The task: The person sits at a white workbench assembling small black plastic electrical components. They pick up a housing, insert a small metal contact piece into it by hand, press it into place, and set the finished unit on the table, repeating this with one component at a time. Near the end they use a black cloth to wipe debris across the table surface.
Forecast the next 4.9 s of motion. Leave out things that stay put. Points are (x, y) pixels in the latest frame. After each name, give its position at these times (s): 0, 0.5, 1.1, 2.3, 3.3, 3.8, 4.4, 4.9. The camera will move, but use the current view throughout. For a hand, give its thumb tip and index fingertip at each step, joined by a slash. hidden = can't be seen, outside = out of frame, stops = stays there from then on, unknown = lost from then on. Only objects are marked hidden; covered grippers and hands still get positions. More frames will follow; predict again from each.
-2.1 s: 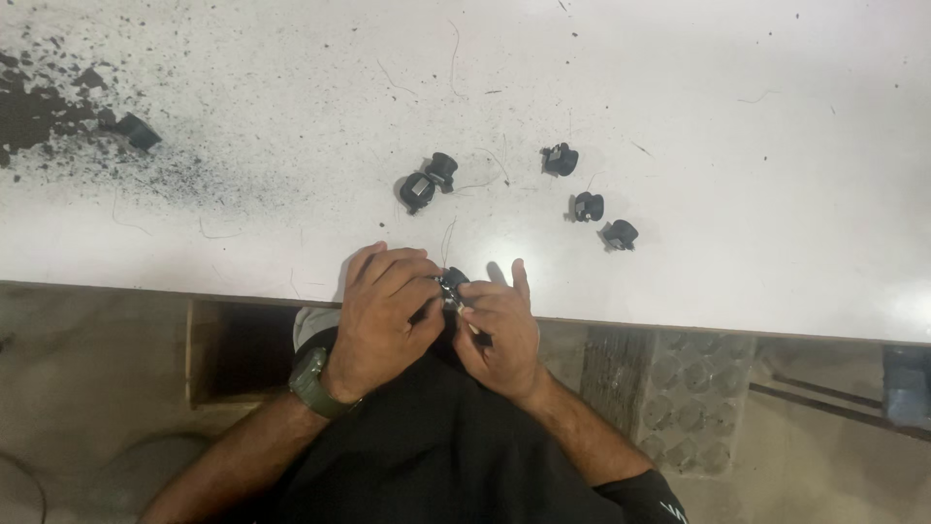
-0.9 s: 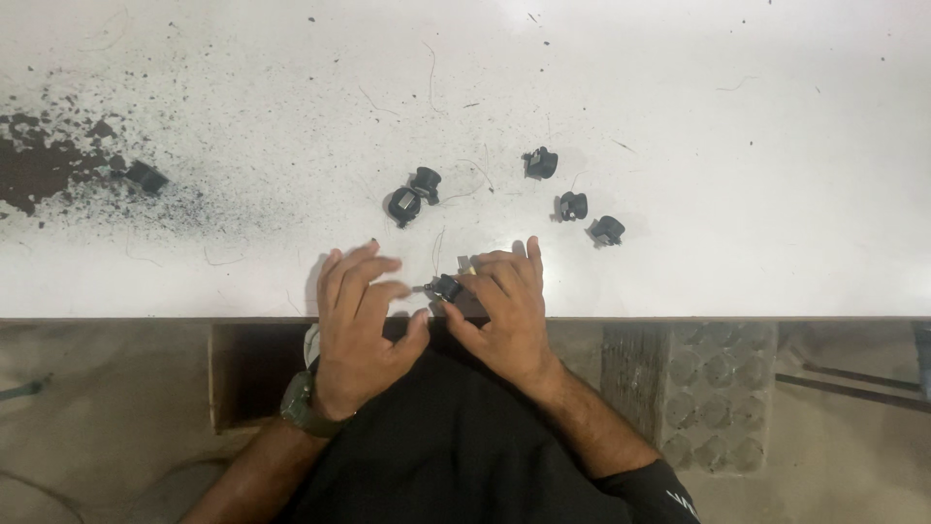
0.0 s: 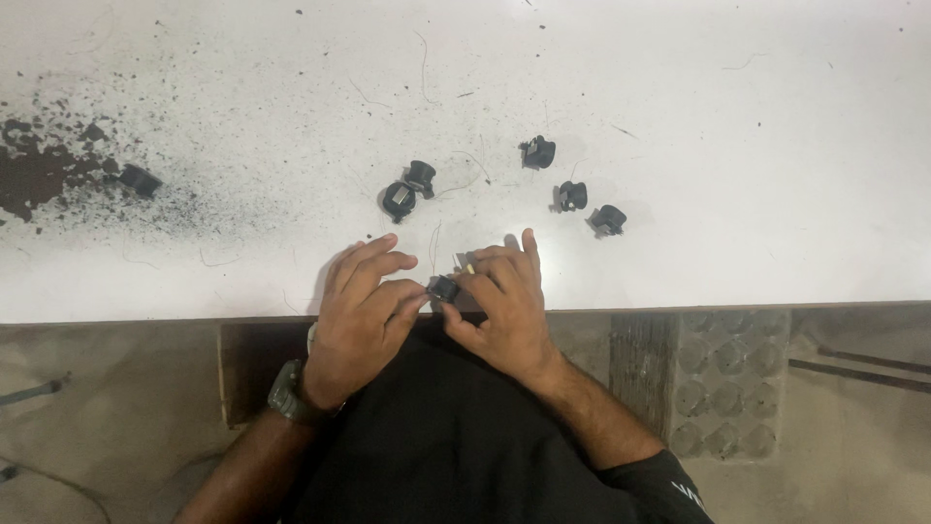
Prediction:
small black plastic component: (444, 290) (445, 297) (454, 293) (569, 211) stops
small black plastic component: (397, 201) (397, 201) (397, 201) hidden (445, 280) stops
small blade with pale handle: (464, 265) (462, 271) (474, 311) (500, 256) (472, 259) (477, 254) (472, 313) (469, 314)
left hand: (421, 300)/(415, 293) (429, 302)/(427, 288) (436, 305)/(430, 300) (426, 226)/(423, 226) (435, 300)/(427, 284) (432, 304)/(422, 287) (436, 300)/(431, 290) (441, 295)/(438, 285)
right hand: (447, 309)/(456, 281) (448, 314)/(453, 285) (471, 317)/(473, 311) (486, 286)/(485, 269) (454, 297)/(468, 276) (453, 303)/(470, 276) (460, 308)/(464, 299) (458, 308)/(462, 300)

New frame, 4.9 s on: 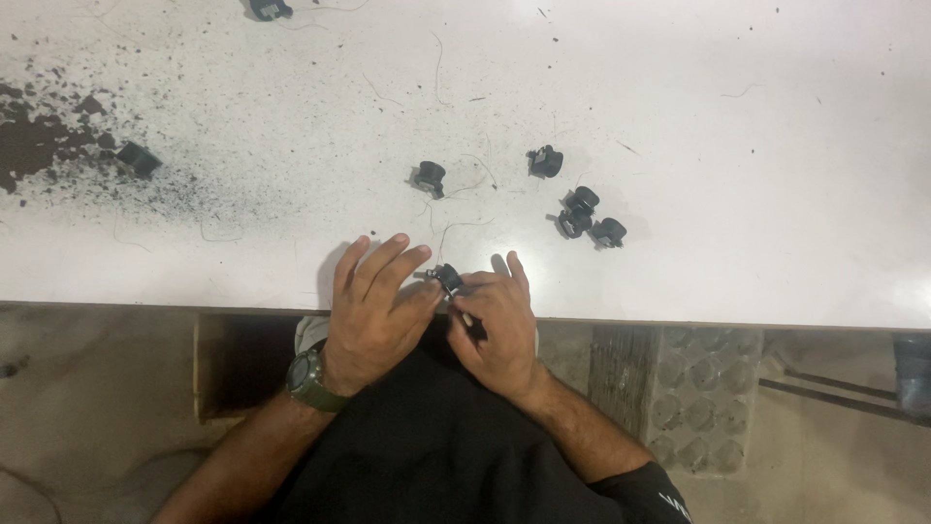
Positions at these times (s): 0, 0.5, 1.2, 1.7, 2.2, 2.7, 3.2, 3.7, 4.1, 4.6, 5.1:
small black plastic component: (445, 278) (442, 281) (439, 275) (439, 282) (439, 281) (440, 289) (453, 286) (458, 284) (558, 210) stops
small black plastic component: (429, 178) (429, 178) (429, 178) (429, 178) (429, 178) (429, 178) (429, 178) (429, 178) (433, 175) (239, 227) (431, 278)
small blade with pale handle: (465, 317) (454, 308) (459, 280) (463, 259) (464, 260) (459, 264) (469, 316) (473, 322) (470, 272) (467, 209) (520, 249)
left hand: (438, 297)/(436, 287) (426, 293)/(426, 291) (419, 292)/(412, 270) (419, 287)/(419, 273) (413, 293)/(413, 282) (426, 293)/(423, 280) (431, 294)/(424, 289) (443, 297)/(434, 294) (417, 181)/(449, 161) (252, 244)/(232, 207) (424, 290)/(430, 267)
right hand: (454, 310)/(459, 303) (451, 313)/(453, 311) (477, 288)/(471, 273) (440, 300)/(447, 268) (439, 301)/(448, 269) (435, 307)/(443, 278) (462, 319)/(473, 308) (461, 316)/(461, 306) (537, 270)/(529, 264) (464, 214)/(467, 198) (523, 272)/(519, 258)

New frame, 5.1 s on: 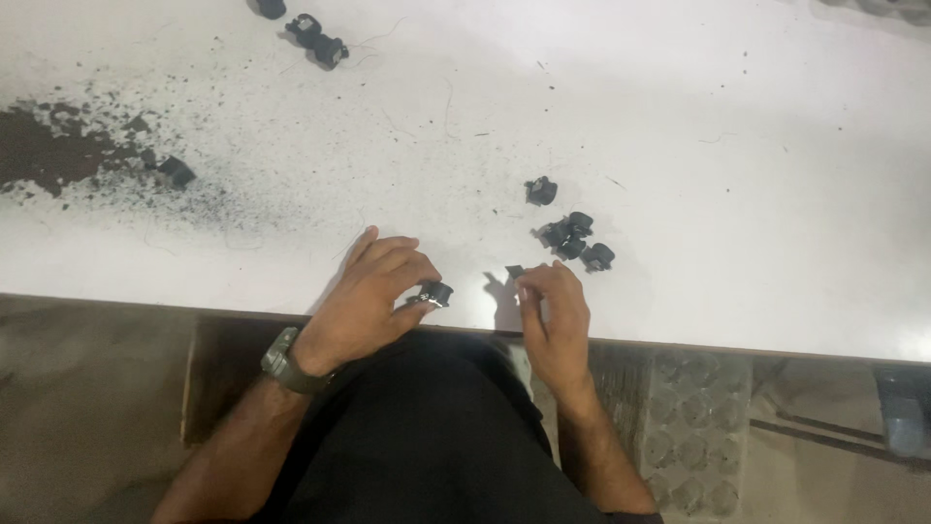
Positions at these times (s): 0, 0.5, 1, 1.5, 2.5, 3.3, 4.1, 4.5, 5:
small blade with pale handle: (516, 272) (467, 276) (471, 302) (462, 330) (451, 326) (452, 320) (466, 271) (456, 280) (459, 280)
left hand: (425, 307)/(432, 285) (421, 307)/(443, 278) (429, 316)/(426, 303) (428, 317)/(429, 307) (428, 311)/(429, 305) (427, 313)/(431, 302) (420, 298)/(419, 287) (415, 307)/(416, 303) (413, 311)/(410, 307)
right hand: (520, 294)/(516, 280) (444, 314)/(461, 289) (459, 323)/(465, 310) (452, 327)/(458, 315) (448, 334)/(451, 330) (450, 327)/(451, 323) (438, 315)/(452, 281) (435, 328)/(447, 299) (434, 323)/(449, 296)

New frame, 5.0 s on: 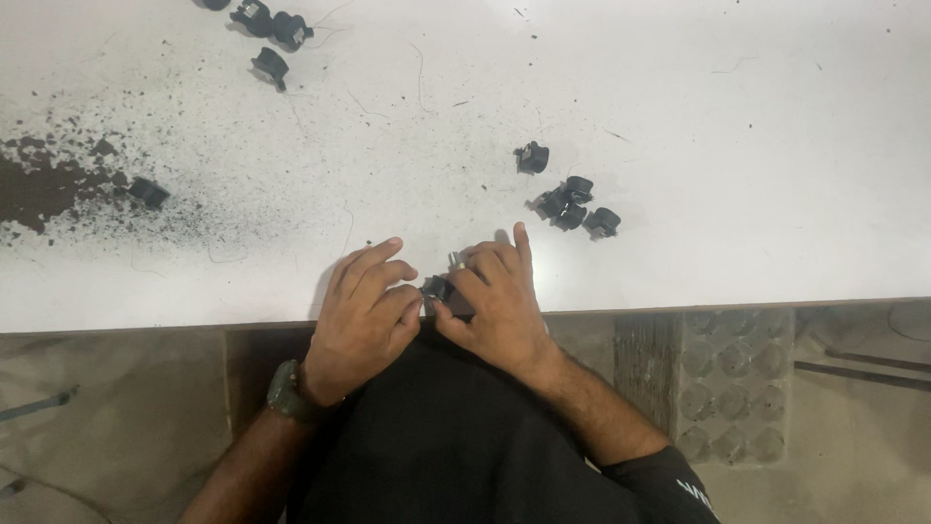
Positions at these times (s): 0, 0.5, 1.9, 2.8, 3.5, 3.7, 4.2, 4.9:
small black plastic component: (436, 290) (431, 292) (454, 291) (632, 149) stops
small blade with pale handle: (458, 262) (454, 265) (470, 323) (537, 261) (545, 186) (526, 238) (539, 241) (483, 250)
small black plastic component: (291, 31) (291, 31) (291, 31) (291, 31) (289, 30) (328, 72) (424, 175) (429, 167)
small black plastic component: (253, 17) (253, 17) (253, 17) (253, 17) (248, 12) (289, 64) (387, 187) (389, 179)
small black plastic component: (271, 65) (271, 65) (271, 65) (271, 65) (271, 65) (271, 65) (271, 65) (430, 275)
small black plastic component: (148, 192) (148, 192) (148, 192) (148, 192) (291, 198) (329, 200) (421, 204) (419, 194)
left hand: (414, 301)/(409, 297) (408, 303)/(405, 301) (440, 304)/(426, 302) (396, 276)/(395, 280) outside (403, 112)/(400, 64) (406, 220)/(436, 176) (429, 292)/(426, 262)
right hand: (438, 310)/(449, 281) (433, 312)/(448, 285) (459, 316)/(460, 305) (527, 263)/(535, 248) (535, 192)/(544, 182) (527, 248)/(535, 242) (542, 250)/(543, 241) (489, 287)/(476, 267)

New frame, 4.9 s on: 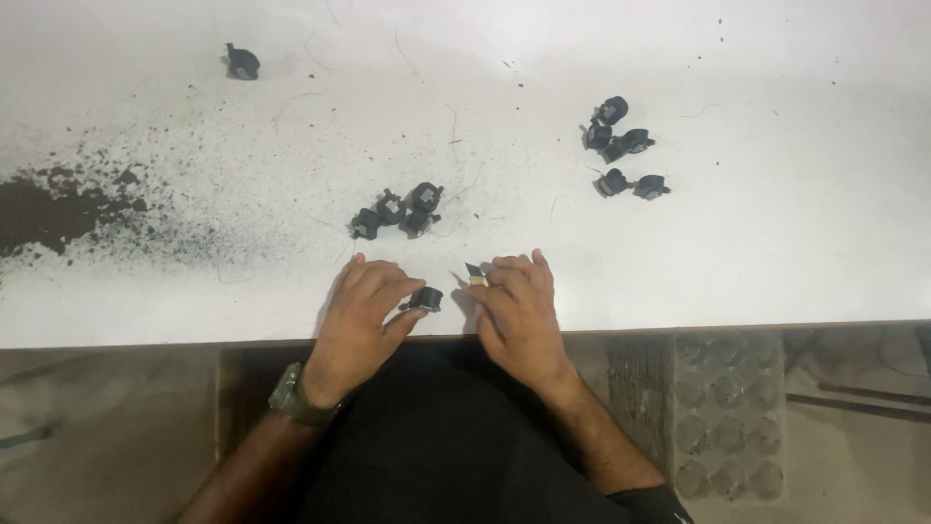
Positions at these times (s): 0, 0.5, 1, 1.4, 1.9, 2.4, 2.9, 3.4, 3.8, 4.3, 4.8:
small blade with pale handle: (476, 275) (462, 281) (457, 340) (460, 340) (457, 344) (450, 335) (456, 310) (462, 286) (455, 291) (471, 287) (487, 329)
small black plastic component: (425, 300) (437, 303) (437, 307) (437, 307) (435, 308) (435, 312) (436, 306) (436, 310) (436, 313) (440, 312) (448, 323)
left hand: (424, 315)/(422, 286) (421, 323)/(421, 308) (422, 322)/(419, 313) (424, 328)/(423, 320) (422, 322)/(419, 313) (423, 326)/(426, 314) (417, 322)/(412, 298) (416, 320)/(414, 307) (426, 325)/(425, 313) (425, 322)/(413, 320) (430, 323)/(422, 317)
right hand: (481, 310)/(468, 291) (439, 327)/(451, 295) (448, 338)/(453, 327) (448, 338)/(450, 326) (448, 338)/(448, 330) (449, 340)/(449, 338) (469, 324)/(459, 315) (443, 330)/(450, 300) (442, 333)/(444, 302) (460, 327)/(458, 304) (481, 338)/(483, 334)

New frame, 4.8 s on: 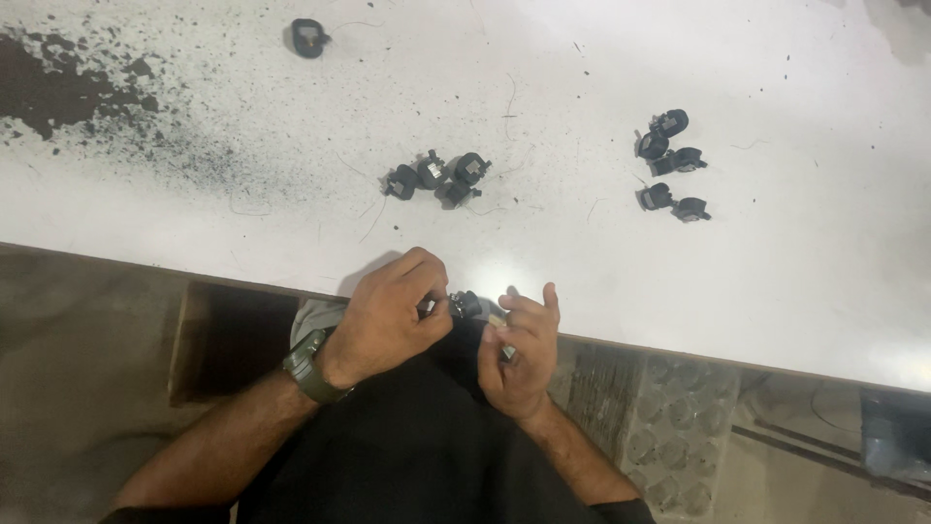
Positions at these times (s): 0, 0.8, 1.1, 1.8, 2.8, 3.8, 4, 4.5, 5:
small blade with pale handle: (496, 317) (479, 281) (474, 281) (489, 306) (551, 278) (490, 274) (494, 278) (471, 323) (470, 323)
small black plastic component: (429, 172) (429, 172) (429, 172) (429, 172) (432, 161) (453, 146) stops
small black plastic component: (400, 182) (400, 182) (400, 182) (400, 182) (403, 171) (400, 160) stops
small black plastic component: (464, 304) (457, 300) (457, 301) (461, 298) (613, 188) stops
small black plastic component: (455, 192) (455, 192) (455, 192) (455, 192) (457, 193) (460, 282) stops
left hand: (443, 300)/(436, 293) (433, 308)/(432, 295) (433, 324)/(437, 307) (438, 310)/(425, 303) (459, 214)/(441, 182) (424, 324)/(414, 301) (447, 315)/(438, 286) (435, 310)/(435, 295) (444, 309)/(446, 297)
right hand: (487, 324)/(494, 322) (456, 316)/(472, 294) (448, 318)/(463, 291) (475, 320)/(480, 308) (550, 286)/(557, 276) (454, 306)/(476, 285) (470, 308)/(481, 289) (462, 316)/(470, 305) (458, 315)/(466, 306)

